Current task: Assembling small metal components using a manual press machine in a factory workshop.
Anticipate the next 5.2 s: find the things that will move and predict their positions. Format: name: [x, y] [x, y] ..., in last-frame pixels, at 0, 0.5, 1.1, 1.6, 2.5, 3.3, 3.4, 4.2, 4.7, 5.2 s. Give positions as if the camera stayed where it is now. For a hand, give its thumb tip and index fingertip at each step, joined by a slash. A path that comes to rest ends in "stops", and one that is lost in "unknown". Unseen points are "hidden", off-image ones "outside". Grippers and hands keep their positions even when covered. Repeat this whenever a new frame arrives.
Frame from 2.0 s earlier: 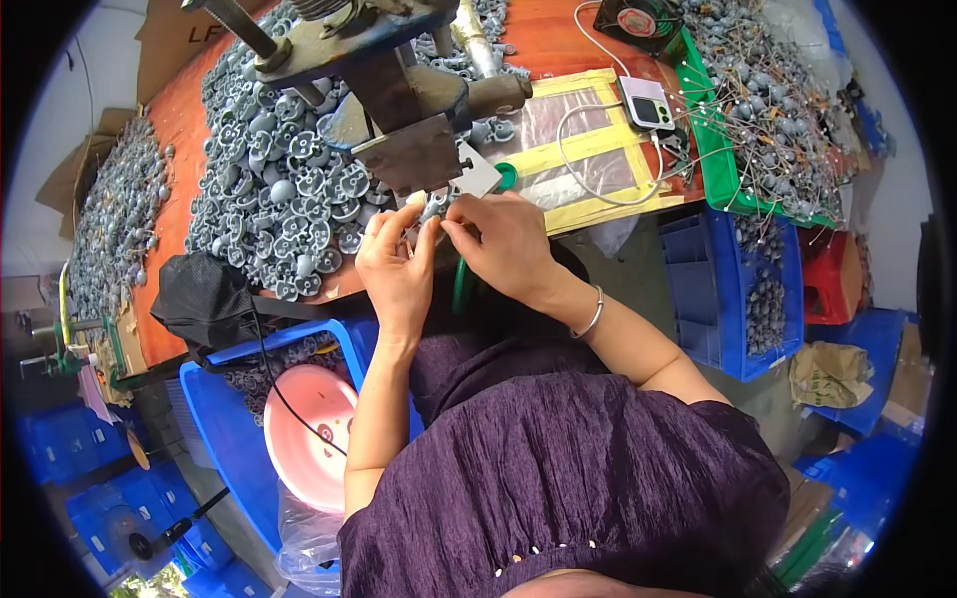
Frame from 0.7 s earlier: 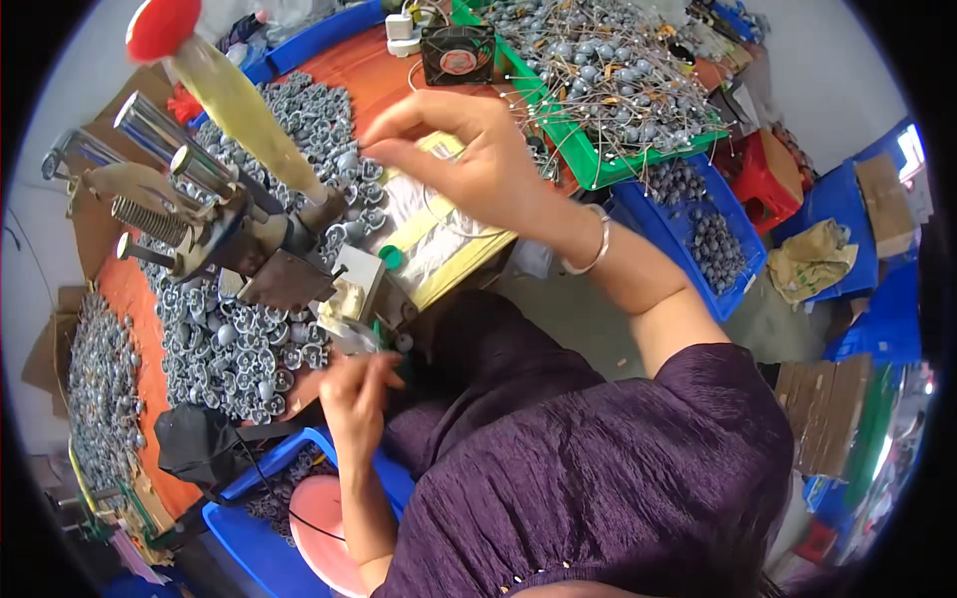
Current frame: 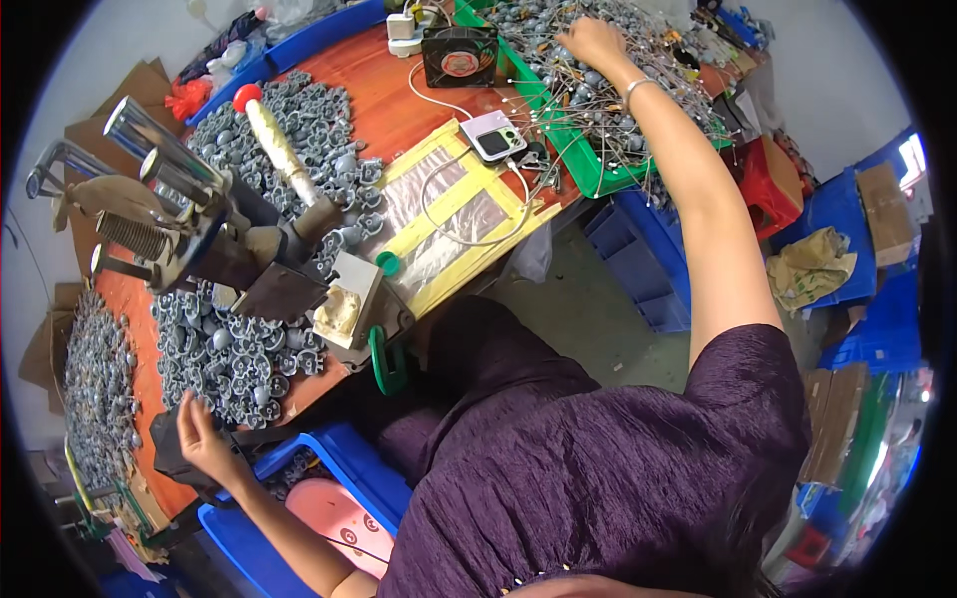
wire with grey ball: hidden hidden [611, 94] [573, 146] [494, 323] [397, 336] [401, 344] [358, 360] [359, 343] [353, 319]
grey plastic half shell: hidden hidden hidden hidden hidden [326, 331] [334, 334] [355, 366] [355, 342] [341, 310]
left hand: [198, 406]/[190, 392] [229, 380]/[226, 365] [287, 319]/[271, 300] [354, 320]/[331, 308] [256, 298]/[253, 292] [333, 345]/[314, 325] [336, 348]/[322, 326] [323, 372]/[329, 354] [335, 365]/[303, 358] [348, 326]/[334, 315]
right hand: [567, 39]/[578, 38] outside [614, 51]/[594, 48] [595, 86]/[566, 84] [495, 293]/[493, 310] [407, 341]/[430, 340] [409, 346]/[431, 343] [375, 340]/[365, 344] [373, 336]/[367, 326] [369, 320]/[352, 297]

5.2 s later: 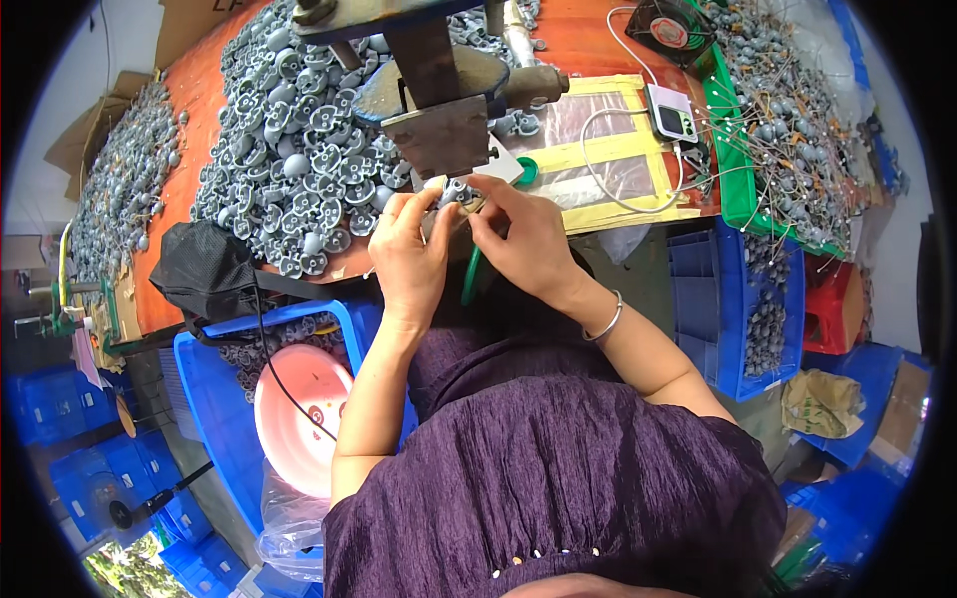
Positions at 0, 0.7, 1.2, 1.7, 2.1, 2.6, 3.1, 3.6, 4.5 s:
press lever with red knob: [516, 33] outside [516, 29] stops
wire with grey ball: [464, 206] [452, 191] [451, 222] hidden hidden hidden hidden hidden hidden
wire with grey ball: hidden hidden hidden hidden [841, 94] [719, 157] [629, 273] [577, 275] [495, 234]
grey plastic half shell: [461, 194] [461, 194] [461, 215] hidden hidden hidden hidden hidden hidden
grey plastic half shell: [455, 190] [453, 181] [451, 214] hidden hidden hidden hidden hidden hidden
left hand: [453, 210]/[443, 192] [439, 208]/[437, 192] [455, 249]/[455, 257] [194, 223]/[190, 202] [393, 246]/[392, 214] [477, 202]/[450, 175] [373, 145]/[368, 136] [362, 119]/[358, 103] [398, 226]/[394, 201]
right hand: [480, 215]/[475, 183] outside [635, 29]/[636, 14] [768, 68]/[770, 84] unknown

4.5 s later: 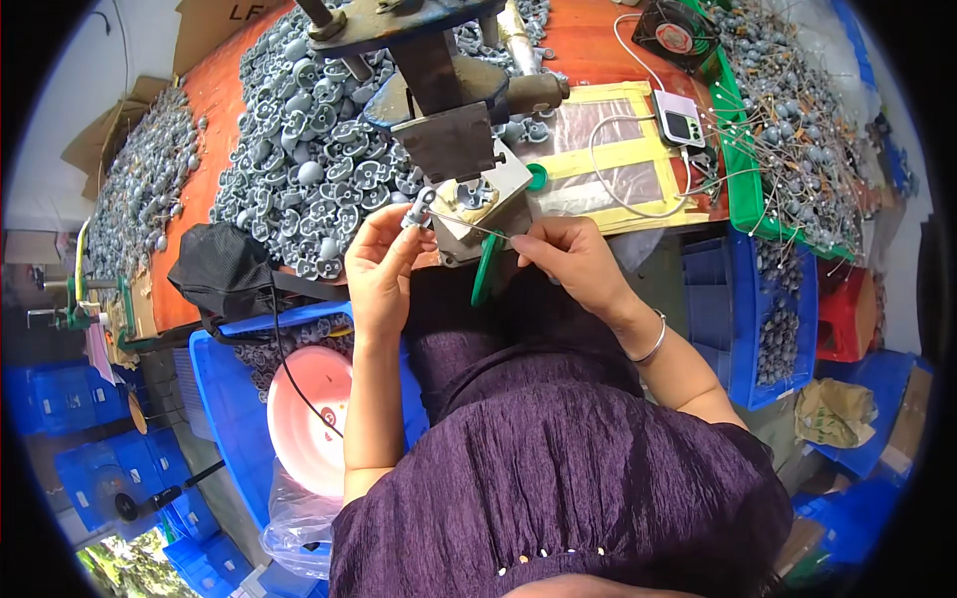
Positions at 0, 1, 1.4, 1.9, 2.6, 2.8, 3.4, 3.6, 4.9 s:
press lever with red knob: [517, 37] [517, 37] [517, 37] [517, 37] outside [566, 268] outside stops
wire with grey ball: [505, 238] [477, 262] [489, 238] [473, 205] [453, 203] [433, 203] [406, 285] hidden hidden
grey plastic half shell: [474, 196] [474, 196] [474, 196] [474, 196] [474, 196] [456, 202] [381, 229] hidden hidden
grey plastic half shell: [419, 211] [464, 265] [497, 233] [469, 192] [455, 194] [438, 200] [368, 224] hidden hidden
left hand: [412, 228]/[409, 205] [428, 267]/[446, 245] [447, 265]/[438, 222] [467, 211]/[457, 195] [443, 216]/[445, 203] [448, 217]/[453, 202] [300, 249]/[326, 242] [134, 228]/[127, 216] [269, 101]/[264, 102]
right hand: [520, 240]/[528, 264] [493, 253]/[482, 249] [495, 238]/[494, 227] [486, 217]/[485, 181] [477, 7]/outside [509, 278]/[547, 226] [763, 52]/[770, 60] [763, 52]/[768, 58] [778, 209]/[745, 207]

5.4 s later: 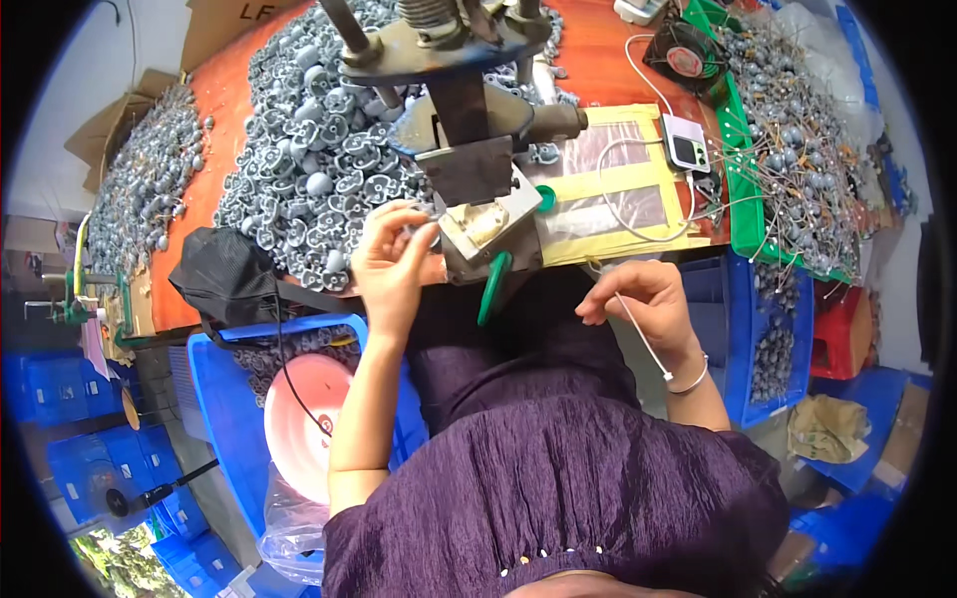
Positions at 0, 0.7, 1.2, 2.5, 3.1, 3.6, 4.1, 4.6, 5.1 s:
press lever with red knob: [543, 78] [543, 78] [543, 78] [543, 78] [543, 78] [543, 78] [543, 78] [543, 78] outside
wire with grey ball: [622, 306] [608, 305] [611, 302] [494, 287] [481, 291] [510, 295] [497, 283] [484, 228] [464, 226]
grey plastic half shell: [423, 214] [488, 218] stops
grey plastic half shell: hidden hidden hidden [453, 264] [471, 277] [506, 290] [496, 284] [480, 213] [463, 215]
left hand: [426, 226]/[417, 208] [371, 184]/[368, 154] [288, 112]/[287, 103] [439, 260]/[463, 228] [465, 282]/[475, 244] [506, 310]/[524, 291] [484, 289]/[480, 260] [472, 232]/[467, 214] [460, 232]/[458, 217]
right hand: [612, 301]/[601, 296] [600, 317]/[583, 316] [605, 317]/[594, 326] [502, 282]/[502, 316] [493, 292]/[484, 311] [520, 297]/[511, 312] [508, 270]/[507, 260] [495, 236]/[508, 234] outside

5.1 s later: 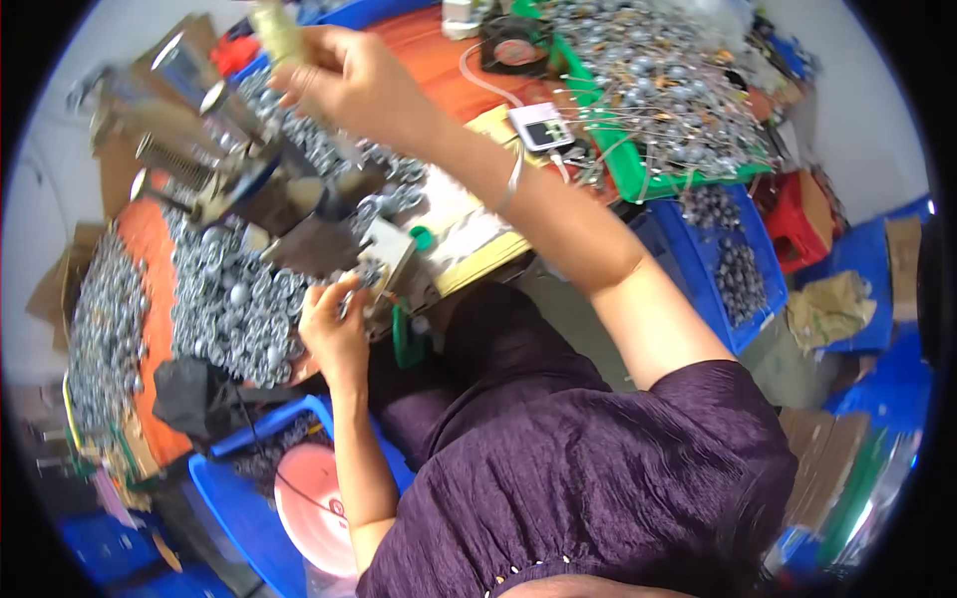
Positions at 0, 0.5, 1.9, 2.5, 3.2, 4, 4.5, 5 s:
press lever with red knob: [292, 60] [362, 139] stops
wire with grey ball: hidden hidden hidden [535, 291] [535, 324] [389, 345] [380, 326] [394, 318]
grey plastic half shell: hidden hidden hidden hidden hidden [347, 347] [347, 327] [365, 322]
left hand: [367, 291]/[360, 278] [368, 323]/[366, 321] [253, 275]/[248, 261] [390, 286]/[372, 266] [212, 210]/[208, 208] [339, 369]/[336, 349] [337, 346]/[334, 325] [355, 337]/[348, 314]
right hand: [295, 85]/[295, 73] [456, 137]/[445, 104] outside [544, 261]/[548, 293] [543, 281]/[533, 290] [405, 349]/[417, 347] [393, 331]/[412, 323] [405, 327]/[426, 319]

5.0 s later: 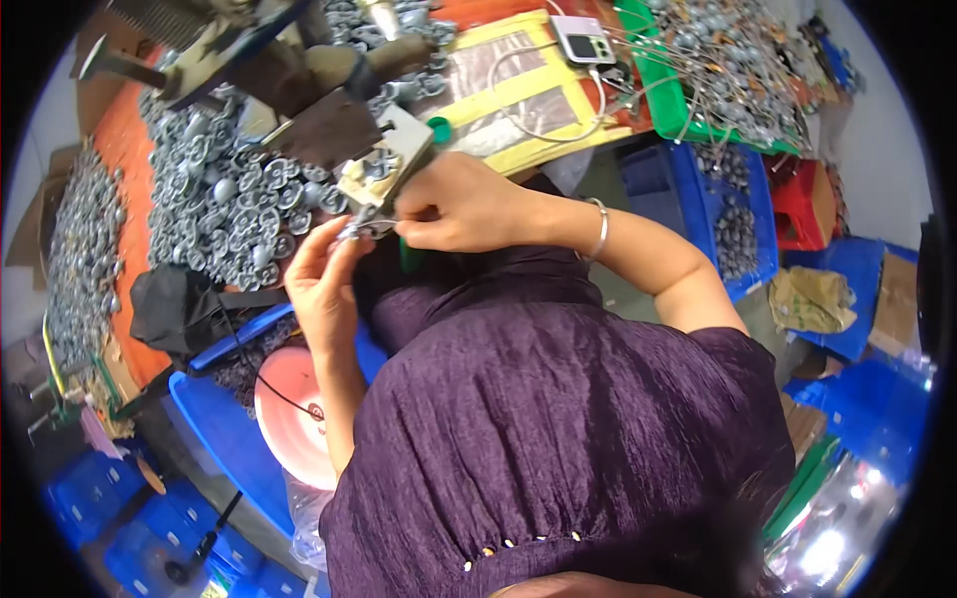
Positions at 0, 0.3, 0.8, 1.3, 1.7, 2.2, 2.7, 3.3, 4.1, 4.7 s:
press lever with red knob: [381, 18] [381, 18] [381, 18] [381, 18] [381, 18] [381, 18] outside [384, 6] stops
wire with grey ball: [396, 223] [412, 222] [410, 235] [409, 233] [384, 221] [381, 182] [377, 178] [419, 252] hidden hidden
grey plastic half shell: [377, 164] [377, 164] [377, 164] [377, 164] [377, 164] [377, 164] [377, 164] [431, 244] hidden hidden
grey plastic half shell: [360, 226] [363, 221] [372, 222] [410, 231] [383, 222] [375, 170] [373, 167] [425, 242] hidden hidden
left hand: [348, 242]/[340, 217] [352, 239]/[348, 212] [366, 243]/[359, 215] [381, 252]/[379, 225] [384, 236]/[363, 213] [371, 191]/[361, 174] [367, 187]/[366, 173] [386, 262]/[403, 271] [204, 161]/[183, 154] [334, 179]/[314, 163]
right hand: [409, 233]/[431, 224] [427, 229]/[455, 223] [423, 243]/[445, 239] [411, 203]/[410, 216] [390, 210]/[391, 204] [396, 191]/[390, 157] outside outside unknown

